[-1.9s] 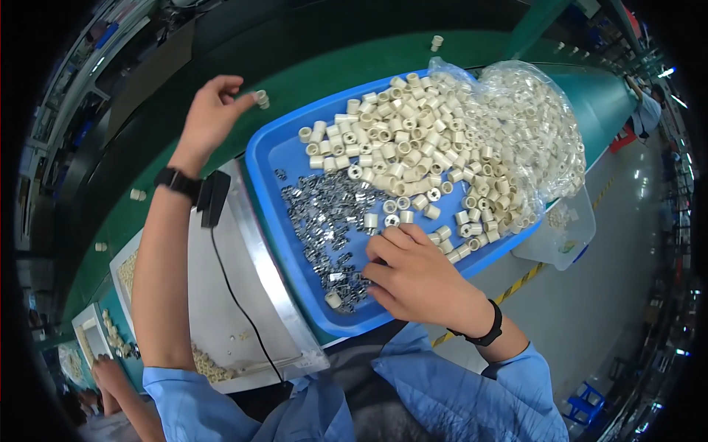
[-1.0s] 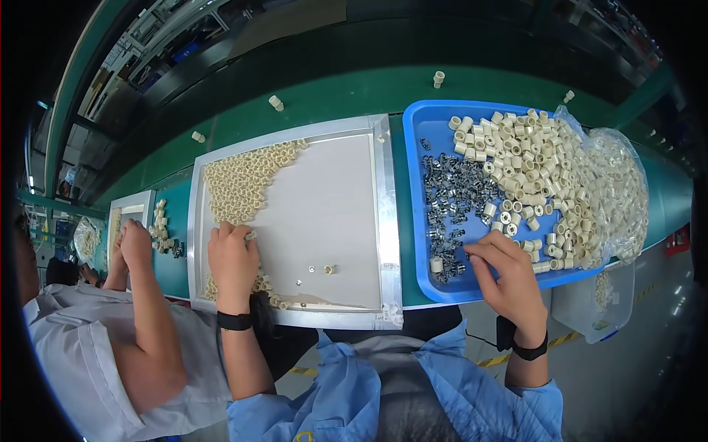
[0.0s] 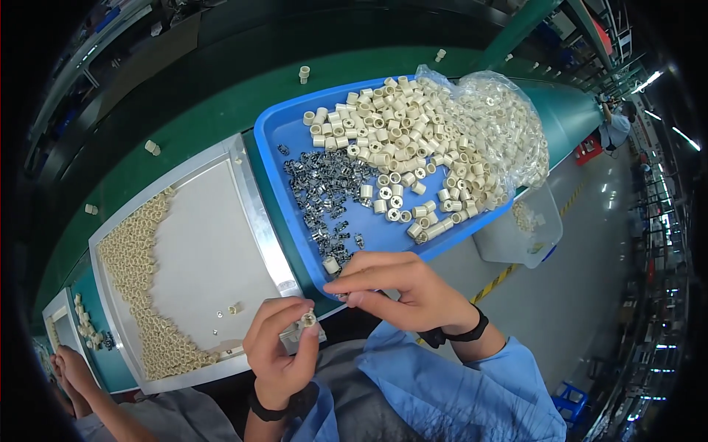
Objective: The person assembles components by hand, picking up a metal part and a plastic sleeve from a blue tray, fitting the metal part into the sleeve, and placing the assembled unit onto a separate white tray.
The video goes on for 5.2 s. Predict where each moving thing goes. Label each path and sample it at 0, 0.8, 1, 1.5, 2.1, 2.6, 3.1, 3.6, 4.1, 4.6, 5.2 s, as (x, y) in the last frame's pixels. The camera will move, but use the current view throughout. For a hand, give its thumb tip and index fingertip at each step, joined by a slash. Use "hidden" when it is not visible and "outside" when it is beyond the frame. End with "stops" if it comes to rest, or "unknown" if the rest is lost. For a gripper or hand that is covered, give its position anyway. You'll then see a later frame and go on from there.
small cream plastic core: (309, 319) (325, 332) (327, 335) (330, 335) (334, 334) (307, 310) (336, 308) (345, 320) hidden hidden hidden
small metal clip: (343, 297) (335, 335) (338, 331) (335, 336) (336, 337) (311, 308) (339, 307) (349, 315) hidden hidden hidden
cream plastic sleeve: hidden hidden hidden hidden hidden hidden (414, 221) (373, 299) (363, 307) (351, 283) (334, 213)
left hand: (311, 323)/(306, 306) (322, 334)/(314, 318) (323, 335)/(316, 322) (326, 337)/(319, 324) (331, 337)/(327, 324) (314, 317)/(305, 299) (330, 314)/(329, 295) (340, 324)/(337, 306) (337, 321)/(335, 309) (335, 297)/(329, 283) (326, 229)/(321, 209)
right hand: (355, 300)/(329, 287) (347, 343)/(338, 325) (348, 346)/(345, 326) (343, 354)/(347, 336) (342, 347)/(338, 334) (422, 217)/(416, 202) (413, 220)/(406, 216) (373, 308)/(364, 284) (346, 319)/(367, 304) (328, 287)/(364, 289) (354, 236)/(374, 224)

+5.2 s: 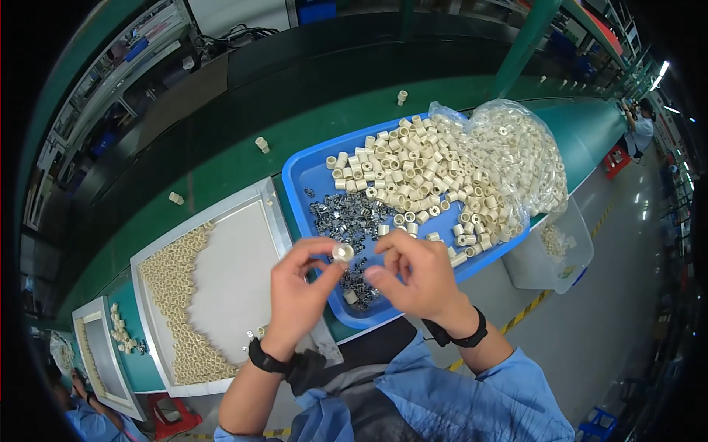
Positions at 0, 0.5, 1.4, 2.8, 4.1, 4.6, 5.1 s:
cream plastic sleeve: (343, 253) (151, 184) (162, 218) stops
small cream plastic core: hidden hidden hidden hidden (320, 370) (329, 368) (322, 343)
small metal clip: hidden hidden hidden hidden (316, 371) (329, 368) (325, 342)
left hand: (343, 265)/(339, 248) (158, 203)/(157, 199) (124, 228)/(123, 226) (190, 293)/(188, 294) (320, 364)/(308, 359) (327, 362)/(319, 358) (329, 344)/(315, 336)
right hand: (366, 272)/(385, 261) (421, 268)/(424, 264) (408, 257)/(409, 242) (371, 270)/(371, 264) (330, 381)/(321, 374) (339, 376)/(328, 369) (403, 258)/(400, 241)

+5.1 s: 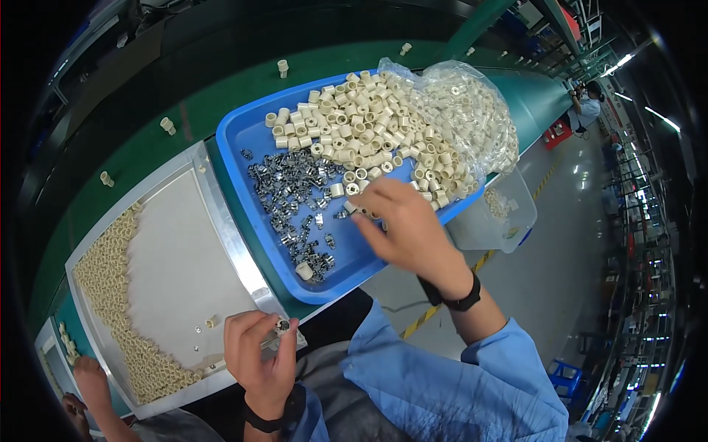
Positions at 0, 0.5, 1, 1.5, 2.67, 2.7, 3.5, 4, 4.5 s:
cream plastic sleeve: hidden (369, 215) (339, 264) (304, 307) (322, 331) (323, 331) (251, 289) (94, 184) (95, 192)
left hand: (289, 326)/(273, 320) (292, 323)/(275, 314) (300, 319)/(283, 311) (282, 322)/(270, 316) (310, 332)/(304, 323) (311, 331)/(305, 324) (253, 295)/(240, 282) (103, 188)/(98, 194) (103, 195)/(102, 198)
right hand: (359, 219)/(355, 200) (366, 223)/(366, 210) (339, 275)/(321, 259) (314, 314)/(281, 293) (330, 337)/(328, 329) (331, 337)/(329, 330) (308, 283)/(294, 270) (361, 250)/(352, 235) (367, 224)/(362, 212)

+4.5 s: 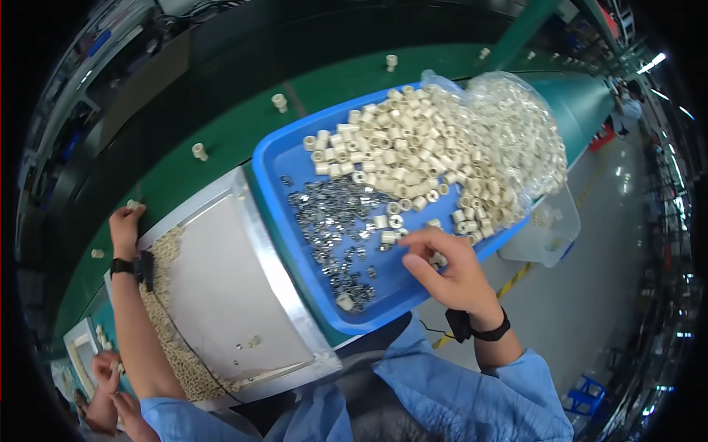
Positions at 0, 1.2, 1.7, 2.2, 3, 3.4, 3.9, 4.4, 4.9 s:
cream plastic sleeve: (133, 206) (139, 225) stops
small cream plastic core: hidden hidden hidden hidden (314, 398) (326, 400) (329, 397) (328, 397) (335, 397)
small metal clip: hidden hidden (359, 280) (351, 305) (335, 392) (339, 400) stops
left hand: (141, 207)/(141, 209) (172, 348)/(164, 342) (167, 337)/(163, 334) (169, 340)/(164, 334) (326, 404)/(306, 388) (323, 408)/(317, 387) (329, 403)/(319, 389) (334, 406)/(322, 389) (341, 407)/(329, 390)
right hand: (410, 261)/(405, 247) (377, 273)/(375, 270) (368, 283)/(359, 276) (362, 304)/(352, 299) (345, 398)/(336, 387) (350, 408)/(349, 396) (349, 403)/(356, 391) (342, 402)/(356, 392) (354, 402)/(368, 397)

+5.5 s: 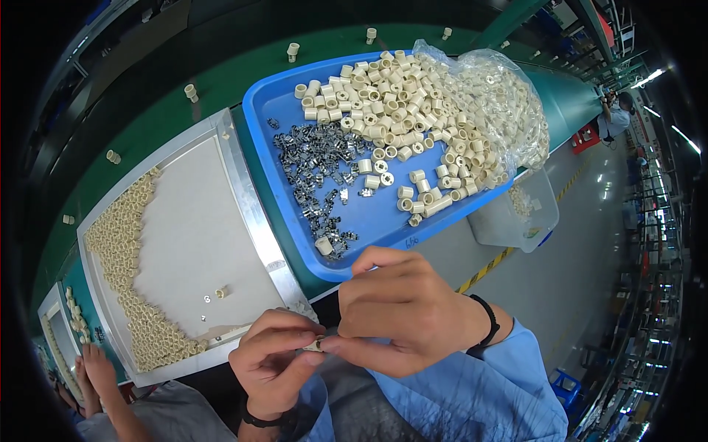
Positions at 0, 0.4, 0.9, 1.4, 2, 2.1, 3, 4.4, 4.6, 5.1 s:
small cream plastic core: (313, 345) (301, 330) (306, 318) (318, 311) (317, 300) (318, 303) hidden hidden hidden hidden
small metal clip: (321, 343) (305, 330) (311, 318) (324, 310) (328, 295) (329, 298) hidden hidden hidden hidden
cream plastic sleeve: hidden hidden (397, 194) (390, 200) (357, 285) (359, 286) (336, 278) (62, 233) (62, 233) (69, 206)
left hand: (321, 356)/(309, 333) (304, 344)/(296, 317) (304, 329)/(298, 301) (316, 319)/(313, 294) (315, 310)/(314, 284) (315, 311)/(313, 287) (323, 296)/(316, 271) (66, 236)/(67, 243) (68, 236)/(71, 239) unknown
right hand: (332, 347)/(353, 339) (329, 311)/(338, 304) (409, 197)/(407, 187) (393, 207)/(392, 198) (340, 290)/(340, 289) (341, 290)/(341, 287) (329, 289)/(331, 282) (430, 200)/(428, 182) (421, 188)/(421, 170) (382, 212)/(377, 197)

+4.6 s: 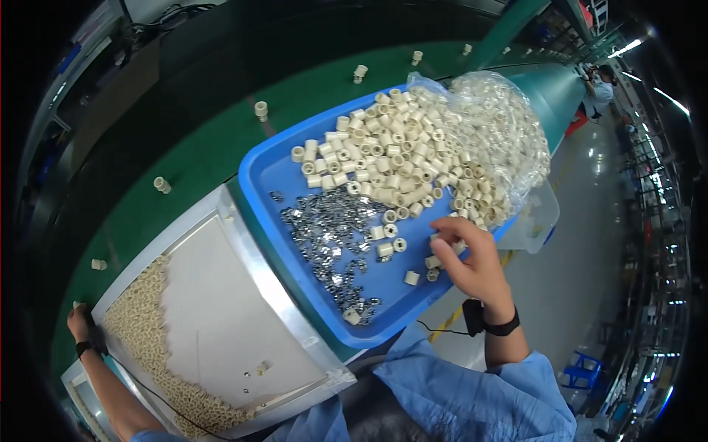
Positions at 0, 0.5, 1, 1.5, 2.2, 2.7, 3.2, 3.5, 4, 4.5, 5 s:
cream plastic sleeve: (76, 305) (89, 317) stops
small cream plastic core: hidden hidden hidden hidden hidden hidden (331, 422) (364, 429) (364, 425) (366, 420) (351, 415)
small metal clip: hidden hidden hidden (372, 293) (369, 334) (358, 335) (395, 408) (380, 433) (377, 429) (378, 425) (358, 418)
left hand: (81, 301)/(84, 303) (36, 283)/(32, 274) (181, 393)/(173, 388) (169, 350)/(164, 351) (173, 357)/(165, 350) (179, 347)/(176, 341) (334, 429)/(325, 407) (356, 435)/(357, 414) (361, 431)/(362, 410) (364, 426)/(364, 405) (351, 422)/(343, 397)
right hand: (437, 244)/(434, 226) (401, 271)/(395, 260) (396, 275)/(393, 273) (384, 300)/(378, 292) (377, 334)/(368, 326) (363, 341)/(355, 330) (403, 408)/(401, 401) (393, 433)/(394, 432) (390, 432)/(390, 428) (389, 430)/(394, 424) (374, 419)/(365, 417)

